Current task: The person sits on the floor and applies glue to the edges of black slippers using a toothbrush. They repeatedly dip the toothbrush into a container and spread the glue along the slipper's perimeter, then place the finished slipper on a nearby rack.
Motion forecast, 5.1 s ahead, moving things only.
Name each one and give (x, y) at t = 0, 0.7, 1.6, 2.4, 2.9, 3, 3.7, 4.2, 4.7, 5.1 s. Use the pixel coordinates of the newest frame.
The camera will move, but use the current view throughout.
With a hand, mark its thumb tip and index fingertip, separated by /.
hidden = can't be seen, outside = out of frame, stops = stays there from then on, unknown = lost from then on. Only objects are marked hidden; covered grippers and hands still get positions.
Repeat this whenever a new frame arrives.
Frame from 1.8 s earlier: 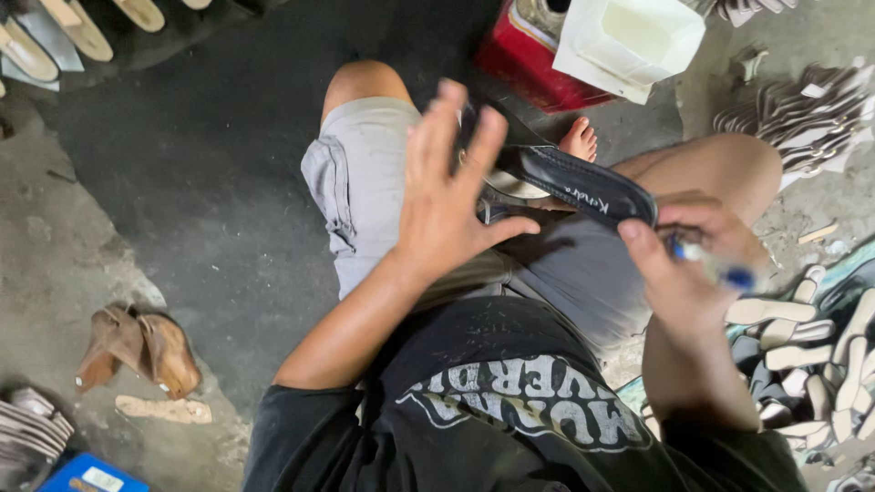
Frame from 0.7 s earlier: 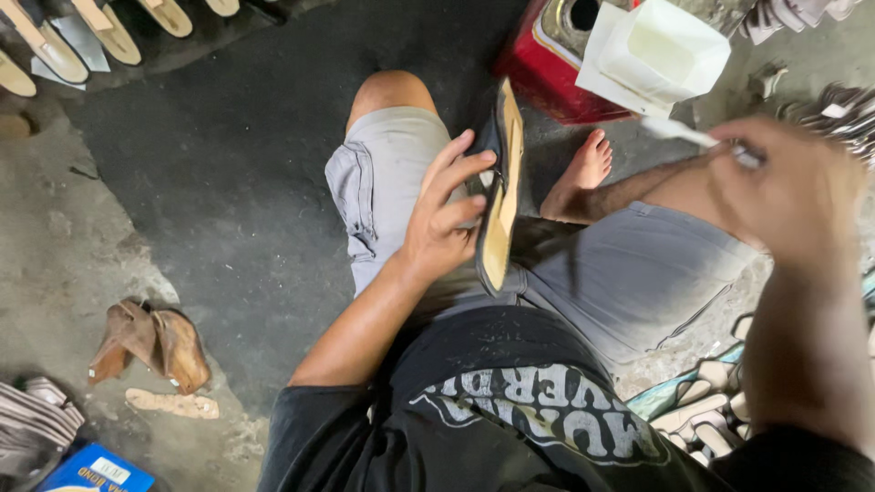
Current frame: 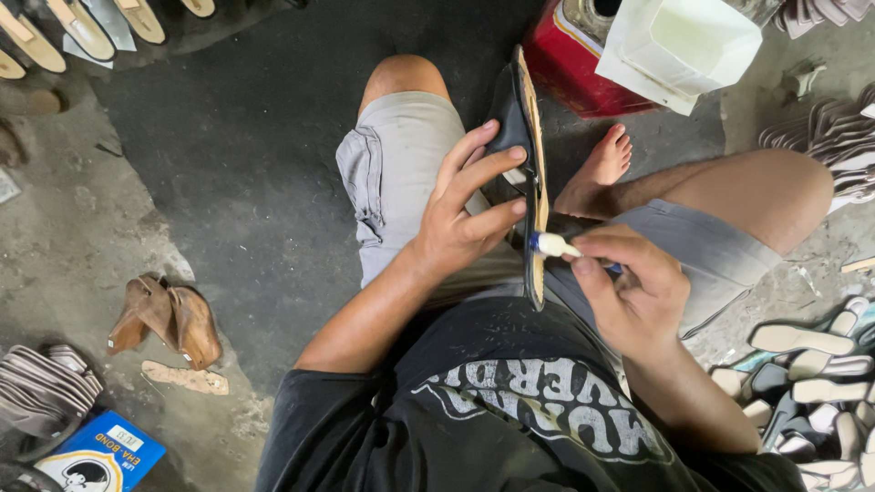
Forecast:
white and blue toothbrush: (581, 256) (606, 242) (654, 170) (631, 220) (575, 267) (569, 281) (612, 180) (596, 226) (819, 7) (727, 79)
black slipper with tan sole: (528, 178) (555, 219) (560, 265) (491, 255) (426, 219) (411, 219) (540, 214) (580, 172) (623, 117) hidden
left hand: (522, 206)/(518, 201) (546, 250)/(541, 198) (521, 272)/(554, 178) (520, 255)/(549, 162) (511, 218)/(520, 124) (505, 210)/(516, 122) (493, 203)/(529, 144) (550, 225)/(478, 105) (551, 236)/(540, 162) outside
right hand: (581, 257)/(582, 243) (605, 247)/(615, 234) (649, 173)/(664, 157) (633, 217)/(647, 210) (584, 262)/(592, 252) (575, 277)/(580, 270) (619, 195)/(627, 190) (660, 178)/(615, 152) (698, 109)/(717, 50) (704, 67)/(704, 53)

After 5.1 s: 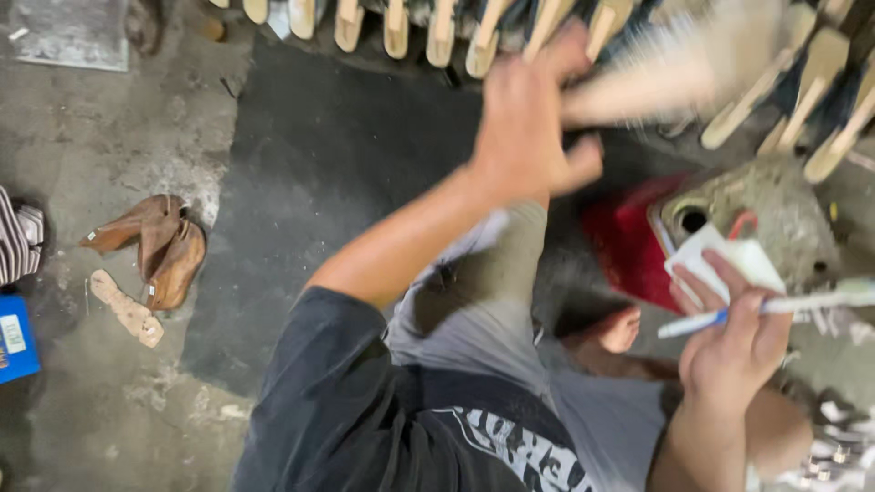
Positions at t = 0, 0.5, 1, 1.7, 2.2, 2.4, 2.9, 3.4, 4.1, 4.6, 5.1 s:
white and blue toothbrush: (766, 307) (757, 357) (731, 347) (697, 338) (644, 353) (745, 298) (782, 316) (638, 352) (640, 380) (659, 371) (659, 370)
black slipper with tan sole: (677, 68) outside outside outside hidden hidden hidden hidden hidden hidden hidden
black slipper with tan sole: hidden outside (849, 66) (778, 239) (586, 299) (570, 317) (604, 292) (638, 301) (645, 307) (658, 346) (657, 351)
right hand: (754, 292)/(753, 283) (723, 338)/(724, 347) (695, 330)/(698, 332) (686, 326)/(686, 316) (591, 373)/(609, 349) (733, 305)/(762, 299) (792, 327)/(788, 322) (639, 372)/(649, 357) (641, 384)/(654, 376) (659, 377)/(674, 371) (659, 376)/(670, 375)

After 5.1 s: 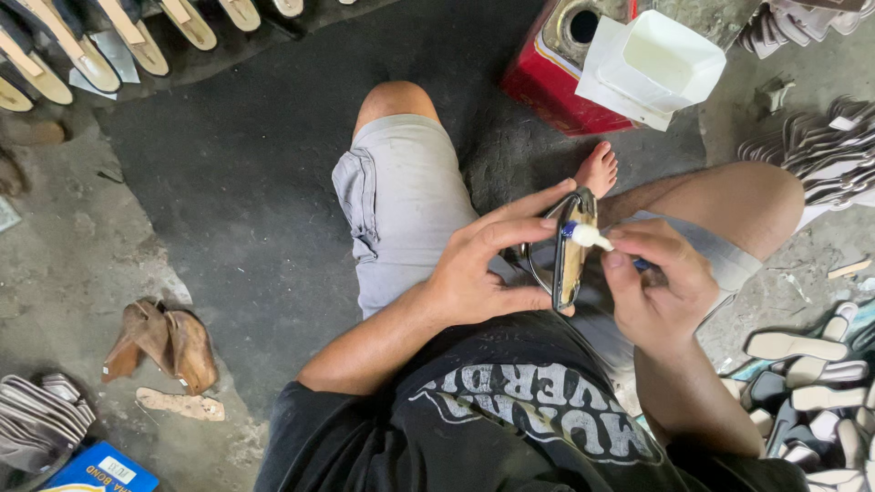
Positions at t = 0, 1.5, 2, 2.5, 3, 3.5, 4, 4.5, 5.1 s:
white and blue toothbrush: (608, 245) (617, 272) (745, 137) (716, 59) (587, 236) (581, 263) (600, 213) (605, 201) (585, 244)
black slipper with tan sole: (570, 249) (572, 292) (518, 255) (499, 233) (522, 229) (522, 228) (551, 271) (549, 272) (539, 254)
left hand: (556, 308)/(552, 225) (547, 334)/(572, 215) (487, 216)/(520, 175) (480, 230)/(466, 168) (513, 243)/(488, 155) (514, 241)/(485, 152) (532, 289)/(546, 193) (532, 287)/(542, 193) (525, 267)/(514, 175)
right hand: (611, 250)/(621, 244) (629, 259)/(638, 251) (749, 160)/(732, 137) (714, 67)/(701, 61) (596, 243)/(595, 228) (587, 261)/(591, 255) (614, 217)/(618, 206) (618, 209)/(623, 201) (595, 243)/(598, 236)

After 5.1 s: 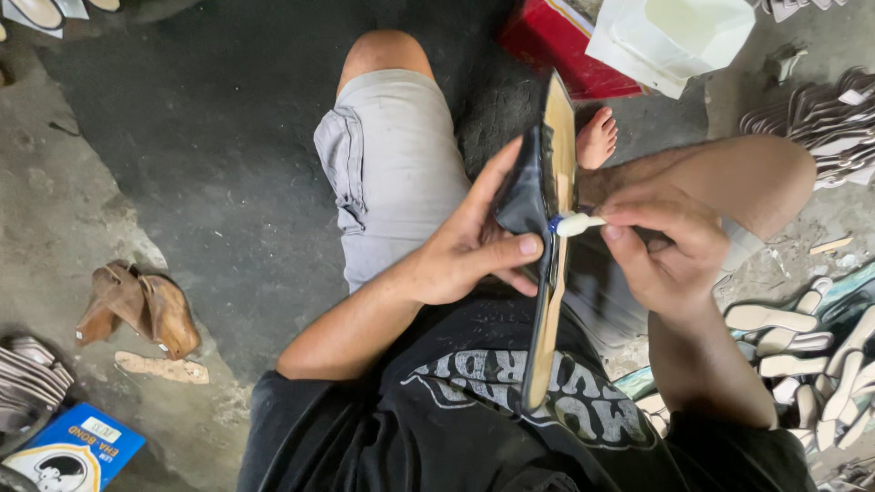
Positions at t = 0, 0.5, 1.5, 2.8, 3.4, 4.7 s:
white and blue toothbrush: (597, 221) (606, 256) (611, 262) (737, 23) (691, 149) (578, 244)
black slipper with tan sole: (547, 232) (511, 177) (508, 172) (547, 143) (529, 151) (533, 153)
left hand: (532, 247)/(522, 141) (515, 206)/(456, 105) (511, 202)/(443, 103) (559, 207)/(522, 110) (529, 177)/(495, 158) (528, 174)/(521, 150)
right hand: (608, 221)/(613, 214) (622, 256)/(623, 247) (618, 271)/(629, 255) (720, 29)/(712, 20) (690, 151)/(694, 127) (580, 245)/(586, 233)

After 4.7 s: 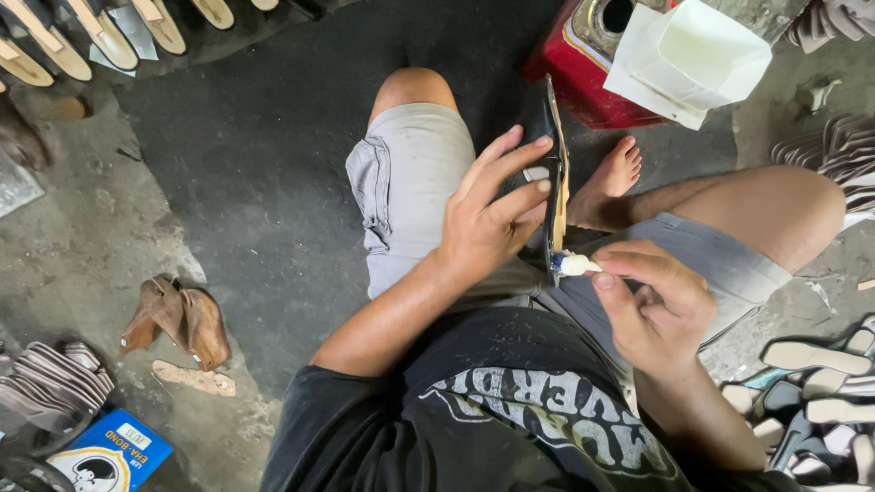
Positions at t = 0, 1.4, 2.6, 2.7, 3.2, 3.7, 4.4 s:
white and blue toothbrush: (597, 269) (673, 194) (595, 277) (590, 290) (588, 252) (609, 187) (695, 165)
black slipper with tan sole: (554, 184) (575, 235) (594, 199) (591, 193) (567, 213) (521, 225) (608, 154)
left hand: (550, 204)/(541, 181) (558, 280)/(590, 197) (543, 225)/(556, 150) (538, 217)/(550, 142) (520, 212)/(543, 154) (504, 189)/(549, 173) (588, 278)/(594, 202)
right hand: (600, 270)/(605, 259) (679, 196)/(694, 188) (603, 267)/(612, 264) (595, 281)/(603, 280) (597, 261)/(607, 259) (623, 203)/(623, 199) (681, 167)/(669, 141)

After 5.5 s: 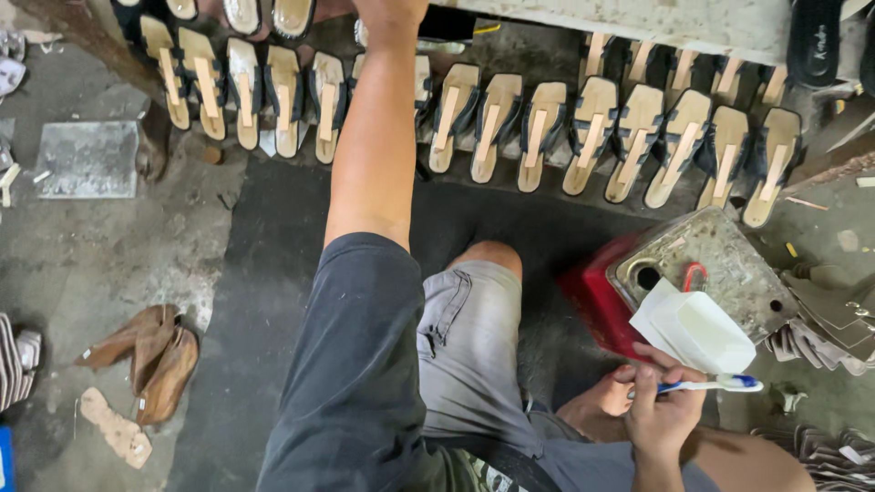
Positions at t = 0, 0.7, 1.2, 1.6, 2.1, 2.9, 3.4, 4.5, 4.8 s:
white and blue toothbrush: (694, 385) (684, 370) (706, 365) (647, 411) (738, 338) (646, 404) (617, 408) (626, 432) (633, 426)
black strappy slipper with tan sole: (815, 41) (776, 162) (748, 250) (575, 356) (577, 404) (608, 356) (610, 362) (624, 406) (627, 408)
left hand: (447, 5)/(433, 1) (808, 46)/(786, 71) (640, 333)/(636, 339) (555, 334)/(569, 289) (556, 391)/(557, 334) (581, 406)/(573, 351) (575, 418)/(580, 380) (584, 456)/(599, 382) (588, 463)/(605, 382)
right hand: (646, 367)/(670, 375) (643, 354)/(662, 364) (689, 355)/(684, 349) (583, 438)/(623, 426) (738, 350)/(733, 337) (656, 419)/(660, 400) (624, 418)/(633, 408) (636, 440)/(643, 430) (638, 433)/(647, 426)

